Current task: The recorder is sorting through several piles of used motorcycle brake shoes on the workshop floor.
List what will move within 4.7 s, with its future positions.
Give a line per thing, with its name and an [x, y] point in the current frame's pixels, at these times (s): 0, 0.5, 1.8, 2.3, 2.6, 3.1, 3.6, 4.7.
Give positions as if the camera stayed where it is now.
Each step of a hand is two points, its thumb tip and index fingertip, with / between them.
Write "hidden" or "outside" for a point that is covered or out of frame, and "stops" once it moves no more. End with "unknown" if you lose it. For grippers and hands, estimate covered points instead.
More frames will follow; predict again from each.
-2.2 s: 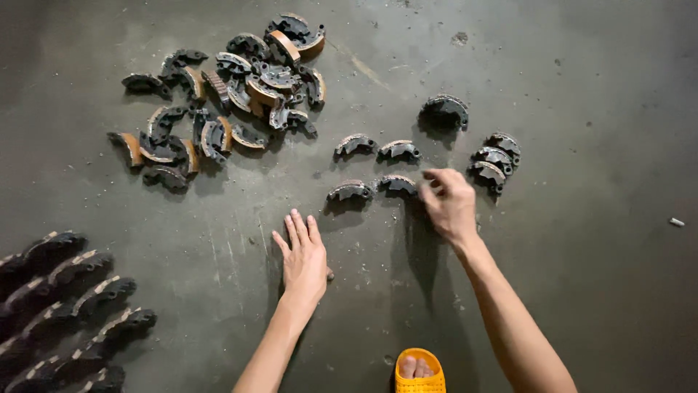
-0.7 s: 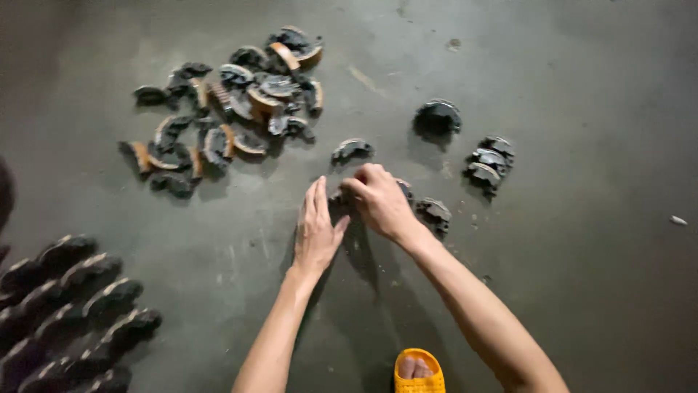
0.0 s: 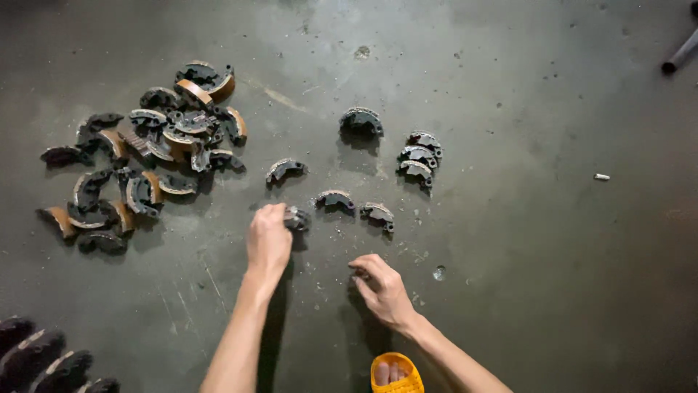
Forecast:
dark curved brake shoe: [286, 169] [286, 169] [278, 184] [270, 170] [242, 291] [228, 282] [266, 299] [316, 323]
dark curved brake shoe: [294, 219] [269, 226] [268, 233] [261, 235] [257, 236] [250, 238] [245, 240] [245, 240]
dark curved brake shoe: [334, 201] [334, 201] hidden hidden hidden [250, 262] [286, 270] [326, 307]
gray curved brake shoe: [414, 172] [422, 167] hidden hidden hidden [263, 264] [297, 274] [332, 315]
left hand: [272, 223]/[285, 211] [260, 241]/[258, 218] [289, 279]/[251, 208] [244, 240]/[251, 233] [211, 245]/[268, 230] [271, 281]/[270, 251] [319, 291]/[307, 280] [328, 328]/[319, 317]
right hand: [358, 280]/[353, 265] [431, 178]/[438, 161] [293, 171]/[285, 171] [277, 173]/[273, 170] [255, 278]/[225, 275] [302, 338]/[294, 331] [315, 286]/[311, 267] [329, 341]/[300, 290]

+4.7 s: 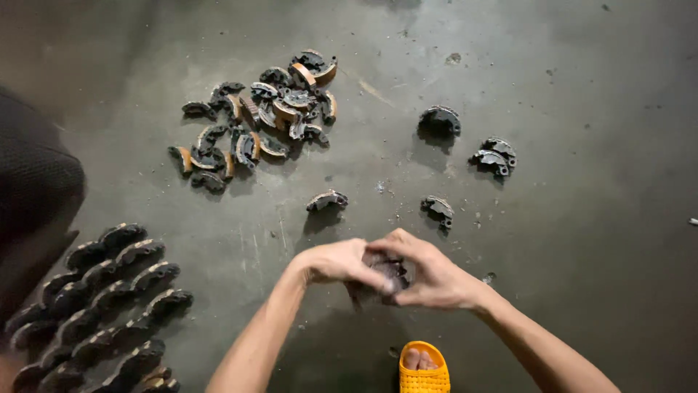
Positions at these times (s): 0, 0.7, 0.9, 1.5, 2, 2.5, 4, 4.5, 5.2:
dark curved brake shoe: [382, 273] [381, 193] [389, 158] [419, 151] [435, 140] stops
dark curved brake shoe: [326, 202] [326, 202] [326, 202] [326, 202] [326, 202] [326, 202] [326, 202] [380, 189] [536, 98]
gray curved brake shoe: [437, 210] [437, 210] [437, 210] [437, 210] [448, 196] [508, 139] [531, 132] stops
left hand: [389, 285]/[382, 277] [400, 206]/[390, 186] [384, 180]/[366, 161] [379, 177]/[381, 166] [403, 196]/[406, 184] [427, 209]/[431, 197] [304, 185]/[307, 174] [322, 189]/[323, 181] [385, 187]/[389, 172]
right hand: [388, 296]/[371, 245] [394, 201]/[390, 195] [398, 160]/[393, 159] [432, 144]/[425, 139] [456, 205]/[462, 178] [509, 159]/[509, 136] [404, 184]/[399, 144] [389, 198]/[383, 188] [550, 92]/[547, 90]

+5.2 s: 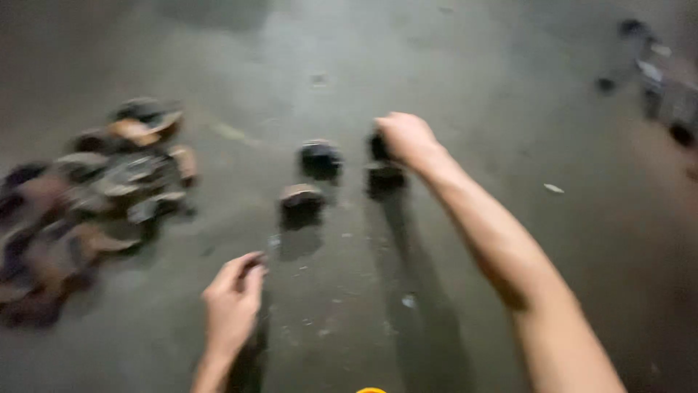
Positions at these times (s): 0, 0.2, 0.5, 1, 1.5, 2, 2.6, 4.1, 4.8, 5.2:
dark curved brake shoe: [380, 144] [382, 136] [387, 132] [373, 158] stops
left hand: [258, 275]/[259, 257] [266, 269]/[267, 254] [261, 265]/[259, 251] [214, 333]/[220, 304] [162, 370]/[159, 348] [146, 234]/[97, 211] [146, 293]/[106, 266] outside/[60, 372] [118, 378]/[116, 374] [135, 376]/[128, 376]
right hand: [389, 137]/[386, 135] [391, 124]/[389, 116] [406, 119]/[399, 98] [376, 190]/[357, 153] [198, 239]/[192, 218] [151, 161]/[174, 126] [142, 279]/[116, 243] [84, 362]/[95, 321] [118, 386]/[114, 352] [152, 355]/[140, 353]

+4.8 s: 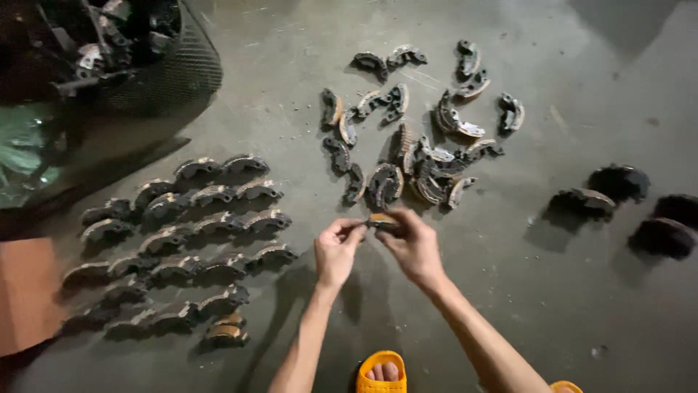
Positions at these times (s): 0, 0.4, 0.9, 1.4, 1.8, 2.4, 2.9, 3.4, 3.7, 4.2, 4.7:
orange-lined brake shoe: [383, 222] [375, 230] [388, 238] stops
orange-lined brake shoe: hidden hidden hidden [441, 225] [436, 225] [427, 230] [435, 241] [424, 239] [416, 233] [405, 239] [492, 202]
orange-lined brake shoe: hidden hidden hidden [372, 173] [366, 203] [354, 224] [372, 250] [329, 229] [321, 233] [332, 258] [390, 231]
left hand: [366, 231]/[364, 226] [360, 235]/[358, 232] [367, 209]/[361, 190] [374, 184]/[365, 171] [370, 204]/[368, 186] [374, 230]/[368, 217] [403, 255]/[390, 239] [339, 229]/[338, 221] [333, 232]/[332, 224] [355, 260]/[342, 238] [399, 237]/[396, 216]
right hand: [375, 238]/[386, 213] [386, 231]/[380, 223] [407, 181]/[405, 172] [447, 229]/[439, 211] [426, 237]/[423, 218] [396, 239]/[408, 213] [405, 245]/[410, 229] [395, 265]/[401, 240] [393, 266]/[397, 236] [397, 261]/[391, 240] [482, 218]/[486, 198]

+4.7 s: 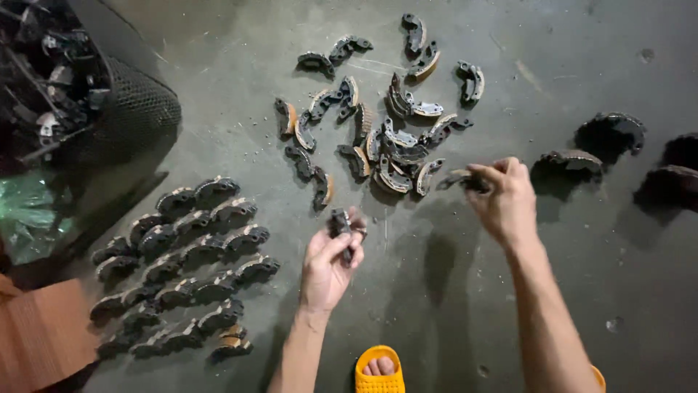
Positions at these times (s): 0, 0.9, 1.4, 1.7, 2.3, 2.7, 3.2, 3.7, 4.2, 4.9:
orange-lined brake shoe: [464, 180] [488, 189] stops
orange-lined brake shoe: [342, 229] [338, 235] [372, 227] [466, 168] [494, 172] stops
silver brake shoe with orange lining: hidden hidden hidden hidden [375, 158] [342, 185] [364, 216] [363, 225] [358, 226] [351, 228]
gray brake shoe with tan lining: hidden hidden hidden hidden [402, 142] [401, 129] [405, 149] [416, 169] [384, 179] [440, 188]
left hand: [351, 234]/[352, 213] [337, 253]/[323, 212] [355, 238]/[358, 227] [403, 203]/[396, 176] [369, 158]/[375, 142] [320, 182]/[335, 163] [360, 220]/[364, 208] [367, 251]/[365, 219] [394, 185]/[390, 172] [429, 189]/[428, 186]
right hand: [467, 197]/[466, 175] [366, 237]/[355, 219] [384, 243]/[383, 205] [467, 179]/[475, 165] [428, 153]/[420, 142] [411, 147]/[407, 134] [413, 154]/[412, 142] [440, 166]/[427, 167] [394, 204]/[395, 186] [449, 201]/[449, 184]

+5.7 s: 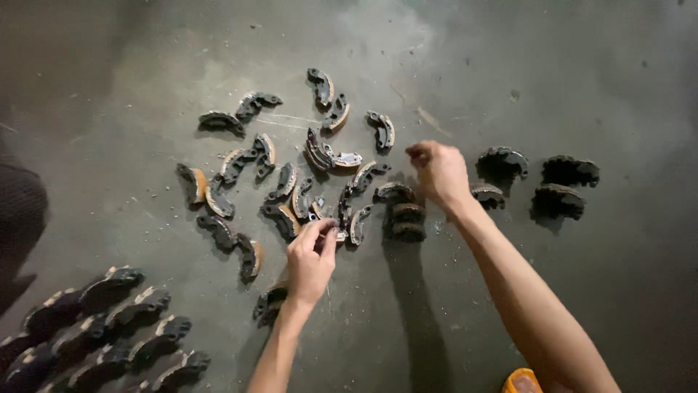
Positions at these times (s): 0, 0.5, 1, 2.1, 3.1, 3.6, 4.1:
silver brake shoe with orange lining: [366, 176] [375, 162] [389, 217] [329, 256] [338, 272] [350, 269] [349, 273]
left hand: [335, 230]/[337, 224] [349, 208]/[336, 196] [344, 220]/[361, 237] [293, 262]/[314, 264] [311, 281]/[315, 285] [332, 279]/[334, 282] [329, 282]/[331, 284]
right hand: [411, 166]/[408, 160] [392, 166]/[386, 158] [370, 234]/[378, 208] [338, 272]/[335, 238] [335, 289]/[334, 259] [353, 284]/[351, 261] [350, 286]/[349, 265]

